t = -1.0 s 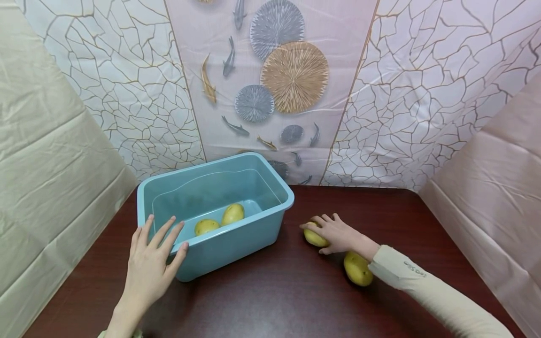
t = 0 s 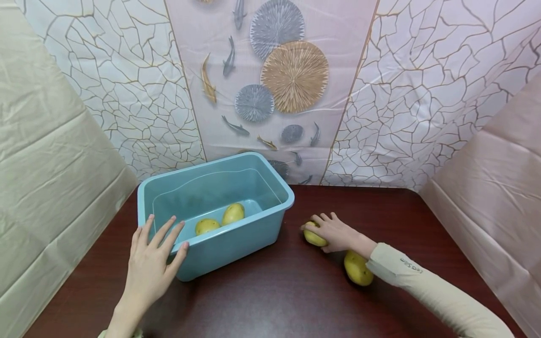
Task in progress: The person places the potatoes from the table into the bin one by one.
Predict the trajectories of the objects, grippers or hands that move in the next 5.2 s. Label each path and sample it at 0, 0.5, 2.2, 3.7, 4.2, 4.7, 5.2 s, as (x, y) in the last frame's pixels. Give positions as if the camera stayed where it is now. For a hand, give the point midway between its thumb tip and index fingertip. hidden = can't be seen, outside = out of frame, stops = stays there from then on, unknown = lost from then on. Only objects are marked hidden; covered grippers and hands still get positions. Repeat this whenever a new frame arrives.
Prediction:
yellow potato: (317, 234) (318, 232) (324, 217) (323, 199) (321, 195) (314, 190) (302, 186)
right hand: (315, 237) (317, 235) (322, 221) (321, 204) (319, 200) (311, 196) (300, 192)

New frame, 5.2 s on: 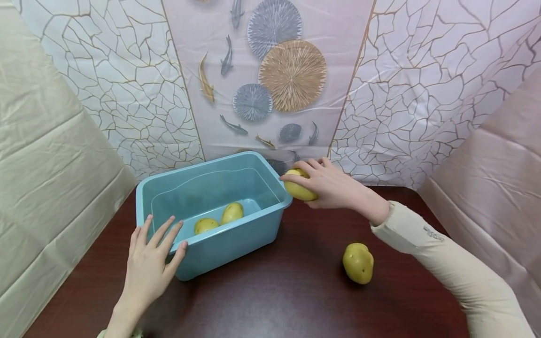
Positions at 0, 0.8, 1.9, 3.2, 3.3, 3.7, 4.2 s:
yellow potato: (300, 185) (277, 179) (250, 182) (241, 186) stops
right hand: (298, 191) (275, 187) (250, 188) (242, 193) stops

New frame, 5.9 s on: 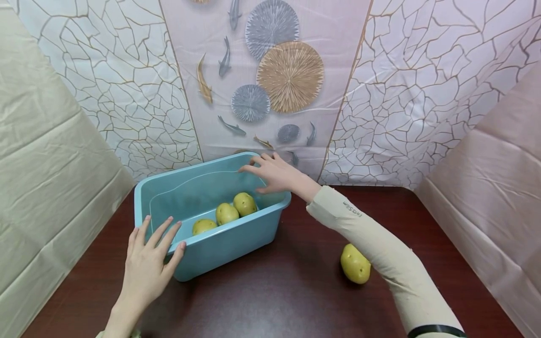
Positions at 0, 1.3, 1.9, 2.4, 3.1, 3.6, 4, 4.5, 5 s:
right hand: (253, 183) (275, 185) (287, 196) (297, 205) (312, 219) (324, 229) (332, 234) (340, 243) (348, 251)

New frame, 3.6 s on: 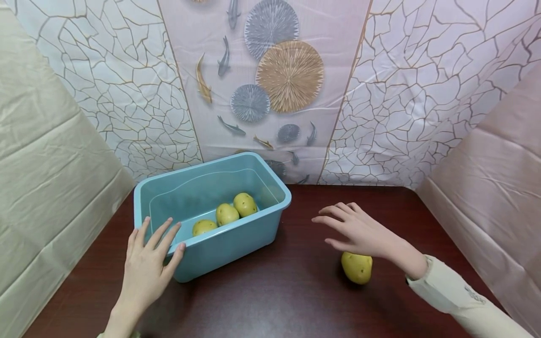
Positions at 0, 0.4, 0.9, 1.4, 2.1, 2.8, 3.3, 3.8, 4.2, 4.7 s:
right hand: (324, 229) (332, 235) (341, 244) (348, 252) (354, 263) (353, 269) (354, 268) (353, 268) (353, 269) (354, 264)

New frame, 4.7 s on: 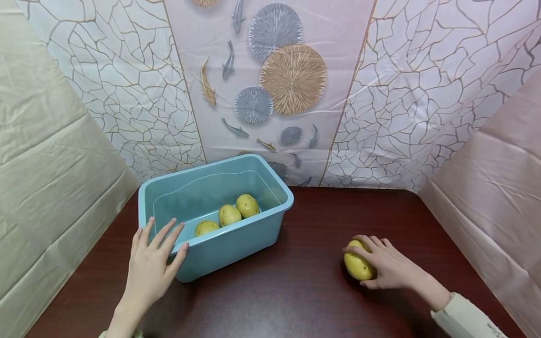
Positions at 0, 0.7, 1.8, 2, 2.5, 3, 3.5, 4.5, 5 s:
yellow potato: (360, 260) (356, 250) (341, 224) (339, 218) (327, 207) (317, 201) (304, 194) (282, 182) (266, 176)
right hand: (356, 266) (353, 256) (339, 232) (336, 226) (324, 214) (315, 208) (302, 202) (280, 190) (266, 184)

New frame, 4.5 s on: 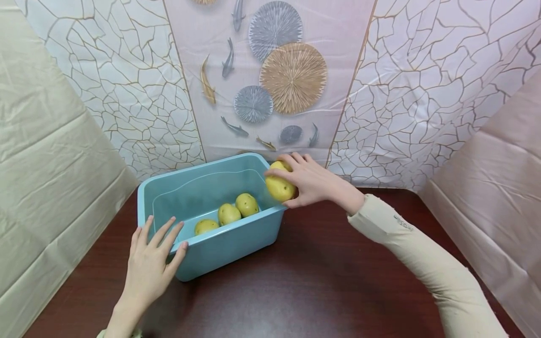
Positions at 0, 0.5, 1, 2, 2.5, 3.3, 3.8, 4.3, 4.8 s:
yellow potato: (281, 181) (266, 175) (252, 173) (240, 179) (240, 184) (243, 202) stops
right hand: (279, 190) (265, 184) (252, 181) (240, 187) (240, 190) (242, 193) (246, 189) (255, 184) (266, 183)

